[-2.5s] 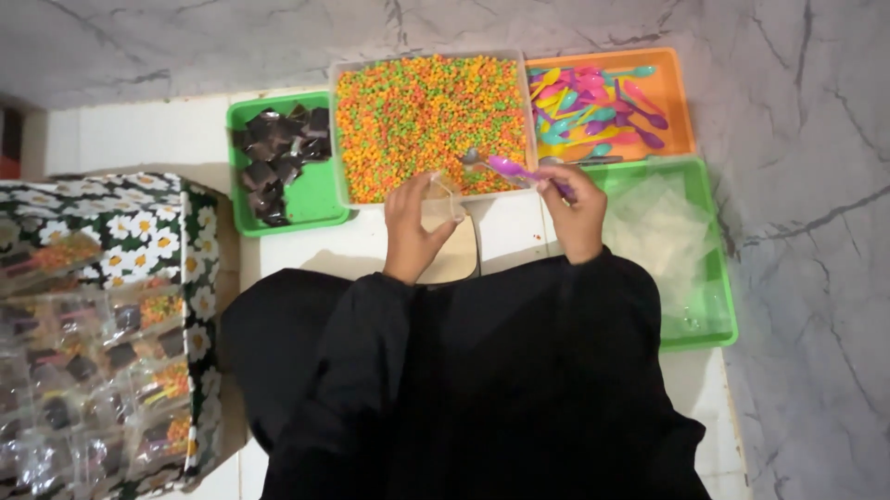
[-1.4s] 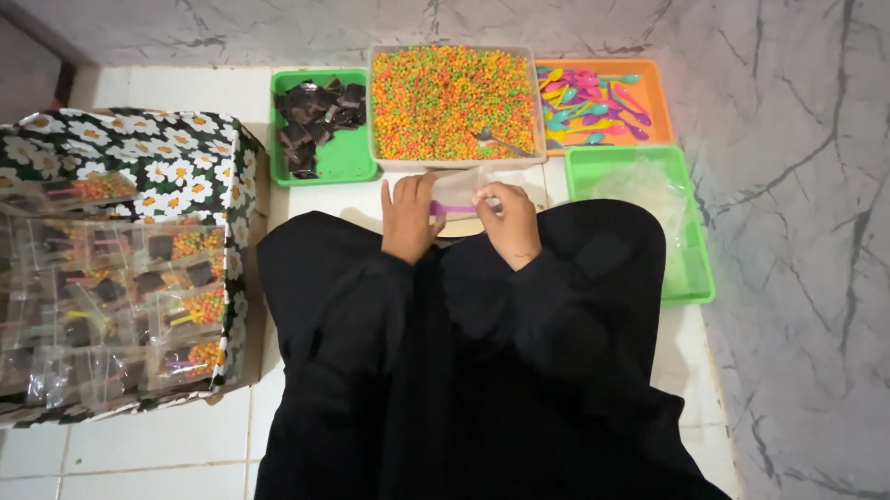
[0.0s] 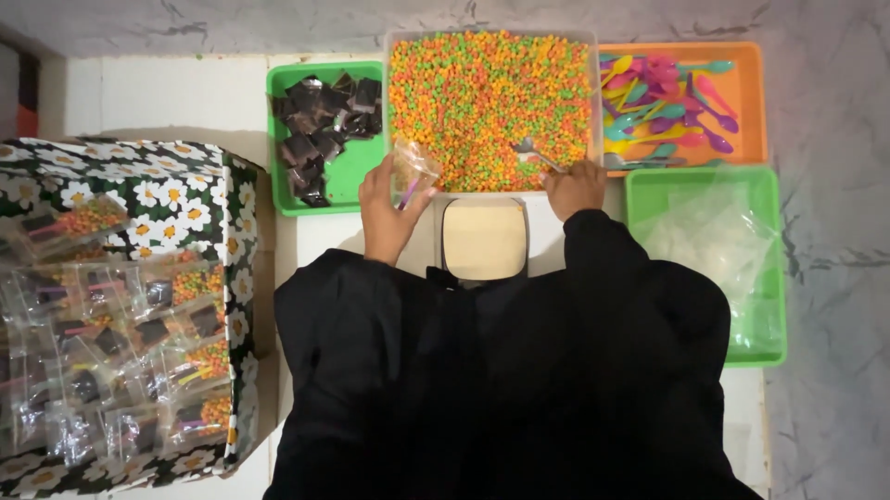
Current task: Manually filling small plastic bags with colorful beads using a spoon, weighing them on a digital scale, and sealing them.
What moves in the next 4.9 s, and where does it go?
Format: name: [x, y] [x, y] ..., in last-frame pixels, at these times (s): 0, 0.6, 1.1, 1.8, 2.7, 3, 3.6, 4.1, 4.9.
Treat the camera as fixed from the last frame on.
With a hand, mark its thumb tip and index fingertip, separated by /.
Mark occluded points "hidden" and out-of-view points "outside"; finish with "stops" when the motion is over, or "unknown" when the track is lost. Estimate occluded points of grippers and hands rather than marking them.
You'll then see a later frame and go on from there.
clear plastic bag: [413, 174] [412, 179] [440, 158] [467, 146] [459, 129] [464, 130] [468, 143] [468, 146] [457, 130]
purple plastic spoon: [409, 190] [397, 183] hidden hidden hidden hidden hidden hidden [453, 146]
metal spoon: [540, 154] [540, 147] [531, 147] [525, 137] [561, 131] [538, 168] [536, 137] [528, 142] [544, 131]
left hand: [437, 193]/[393, 154] [437, 199]/[395, 158] [461, 181]/[424, 133] [479, 176]/[460, 128] [484, 154]/[440, 99] [481, 152]/[453, 109] [484, 170]/[460, 131] [486, 173]/[461, 128] [480, 144]/[434, 105]
right hand: [546, 175]/[561, 182] [567, 155]/[572, 149] [579, 155]/[575, 157] [589, 142]/[581, 144] [595, 149]/[596, 143] [567, 166]/[565, 166] [595, 149]/[587, 149] [583, 149]/[574, 148] [593, 152]/[592, 145]

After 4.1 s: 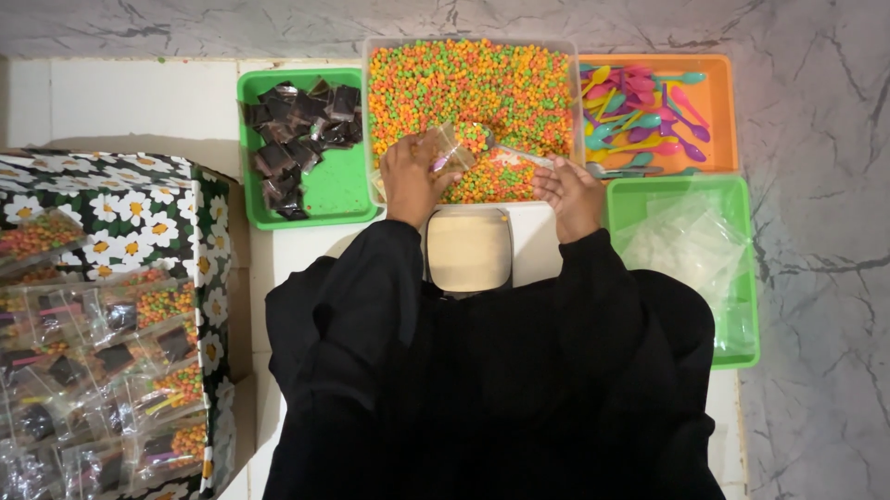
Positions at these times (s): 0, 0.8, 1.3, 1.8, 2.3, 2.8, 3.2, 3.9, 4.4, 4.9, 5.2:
clear plastic bag: [444, 151] [433, 136] [436, 132] [445, 149] [450, 141] [426, 129] [444, 148] [445, 148] [453, 200] stops
purple plastic spoon: hidden [429, 152] [426, 154] [439, 161] [441, 159] [419, 150] [433, 163] [440, 167] [445, 210] [455, 210] [453, 206]
metal spoon: [505, 149] [521, 138] [508, 176] [507, 148] [492, 135] [513, 171] [516, 146] [521, 166] [491, 128] stops
left hand: [462, 179]/[436, 132] [457, 152]/[408, 110] [451, 152]/[412, 115] [452, 170]/[435, 139] [459, 160]/[431, 119] [443, 146]/[405, 111] [453, 169]/[429, 132] [463, 167]/[423, 132] [474, 206]/[430, 156] [395, 206]/[347, 179] [426, 262]/[407, 242]
right hand: [559, 157]/[551, 155] [569, 159]/[568, 152] [538, 177]/[539, 174] [562, 157]/[554, 157] [552, 158]/[548, 147] [545, 176]/[546, 173] [570, 163]/[564, 165] [562, 177]/[560, 175] [517, 191]/[526, 161] [505, 191]/[507, 183] [498, 206]/[504, 194]

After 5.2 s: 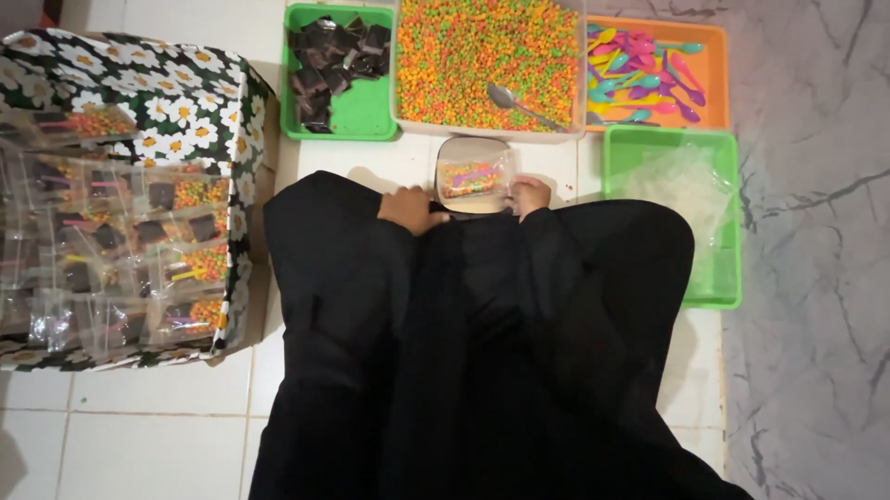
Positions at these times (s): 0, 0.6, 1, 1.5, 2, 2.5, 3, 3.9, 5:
clear plastic bag: [474, 178] [465, 178] [465, 178] [465, 178] [441, 182] [299, 165] [246, 149] [265, 132] [396, 175]
purple plastic spoon: [471, 178] [463, 178] [463, 178] [463, 178] [435, 184] [284, 166] [224, 151] [244, 135] [386, 182]
small dark brown sachet: hidden hidden hidden hidden hidden hidden hidden [332, 112] [404, 184]
left hand: [445, 218]/[428, 202] [436, 225]/[422, 236] [443, 231]/[422, 223] [358, 181]/[345, 172] [328, 197]/[319, 184] [333, 195]/[262, 134] [289, 155]/[228, 143] [309, 148]/[247, 118] [411, 196]/[386, 138]
right hand: [513, 185]/[518, 175] [476, 242]/[497, 235] [473, 234]/[492, 224] [502, 195]/[511, 189] [472, 185]/[475, 179] [328, 158]/[331, 154] [332, 128]/[324, 119] [333, 113]/[334, 95] [415, 169]/[402, 155]

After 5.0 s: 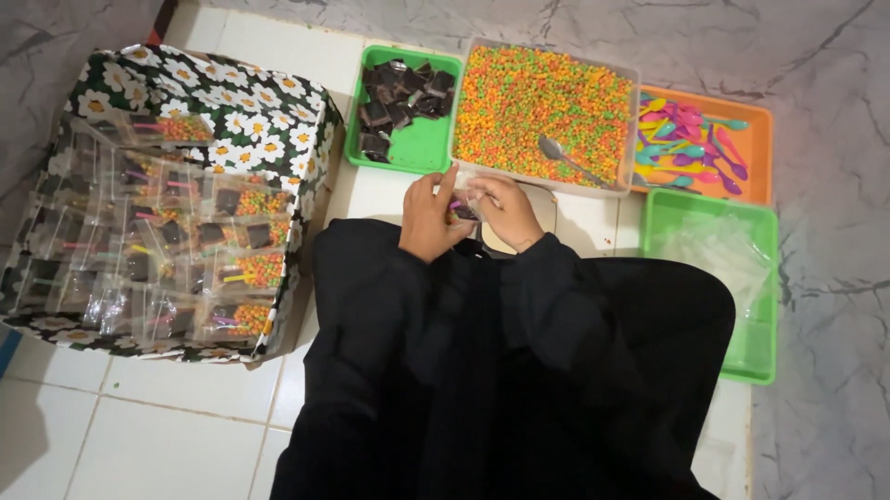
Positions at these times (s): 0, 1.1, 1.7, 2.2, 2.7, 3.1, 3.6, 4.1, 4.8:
clear plastic bag: [464, 203] [542, 258] stops
purple plastic spoon: [458, 207] [546, 260] stops
small dark brown sachet: [467, 212] [551, 251] stops
left hand: [471, 225]/[457, 168] [540, 237]/[546, 228] [556, 236]/[555, 230] [557, 236]/[558, 231] [558, 234]/[558, 226] [558, 232]/[556, 229] [561, 234]/[559, 228] [557, 231]/[557, 227] [554, 232]/[556, 228]
right hand: [480, 199]/[470, 185] [558, 242]/[562, 221] [566, 243]/[595, 212] [563, 240]/[581, 219] stops

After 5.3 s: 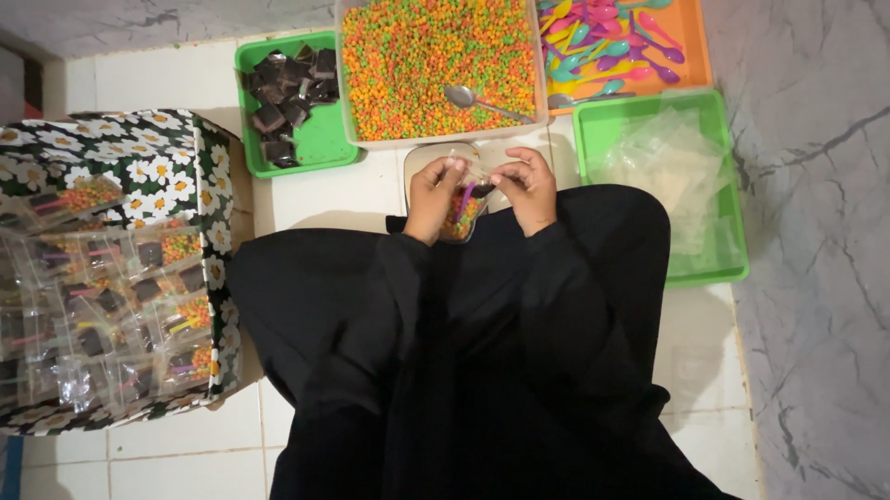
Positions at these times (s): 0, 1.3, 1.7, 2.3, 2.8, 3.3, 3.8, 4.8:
clear plastic bag: [464, 204] [125, 259] [97, 244] [75, 253] hidden hidden hidden hidden
purple plastic spoon: [464, 201] [128, 258] [91, 240] [76, 252] hidden hidden hidden hidden
small dark brown sachet: [481, 190] [108, 248] hidden hidden hidden hidden hidden hidden
left hand: [464, 163]/[469, 164] [85, 277]/[86, 276] [86, 263]/[81, 258] [148, 229]/[120, 239] [390, 246]/[384, 232] [376, 233]/[367, 224] stops
right hand: [495, 179]/[508, 152] [516, 208]/[521, 194] [535, 227]/[542, 210] [511, 215]/[514, 198] [613, 198]/[620, 199] [680, 232]/[695, 228] [664, 236]/[693, 233] [673, 220]/[673, 226]

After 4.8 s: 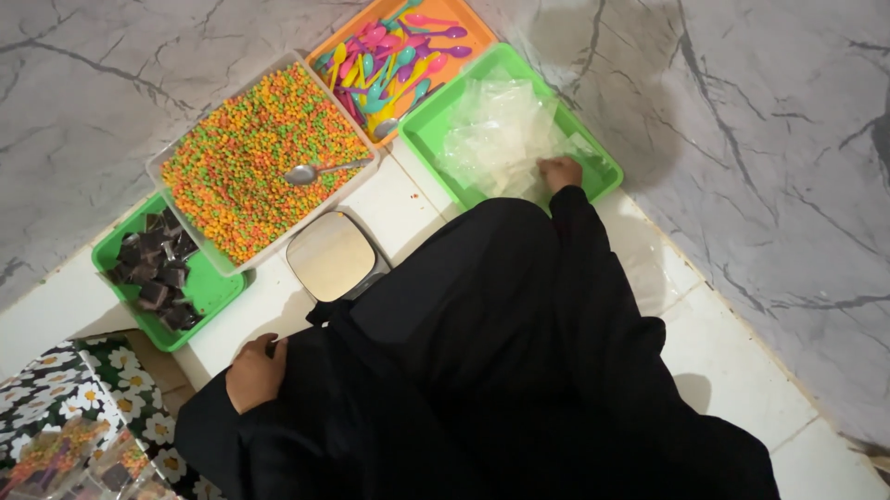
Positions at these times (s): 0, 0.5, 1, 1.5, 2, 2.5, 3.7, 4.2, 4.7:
clear plastic bag: hidden [565, 153] [457, 168] [321, 273] [316, 275] [335, 258] [261, 243] [260, 239] [267, 246]
yellow plastic spoon: hidden hidden hidden hidden hidden hidden hidden [390, 106] [298, 202]
left hand: [282, 343]/[273, 339] [288, 339]/[278, 337] [285, 342]/[276, 335] [356, 318]/[260, 269] [352, 294]/[280, 246] [367, 291]/[299, 239] [285, 251]/[245, 231] [286, 247]/[239, 229] [298, 249]/[251, 228]
right hand: [540, 161]/[545, 165] [591, 144]/[585, 157] [479, 155]/[472, 150] [334, 235]/[328, 233] [332, 268]/[329, 255] [357, 250]/[361, 247] [403, 122]/[421, 120] [390, 92]/[384, 80] [319, 180]/[315, 165]

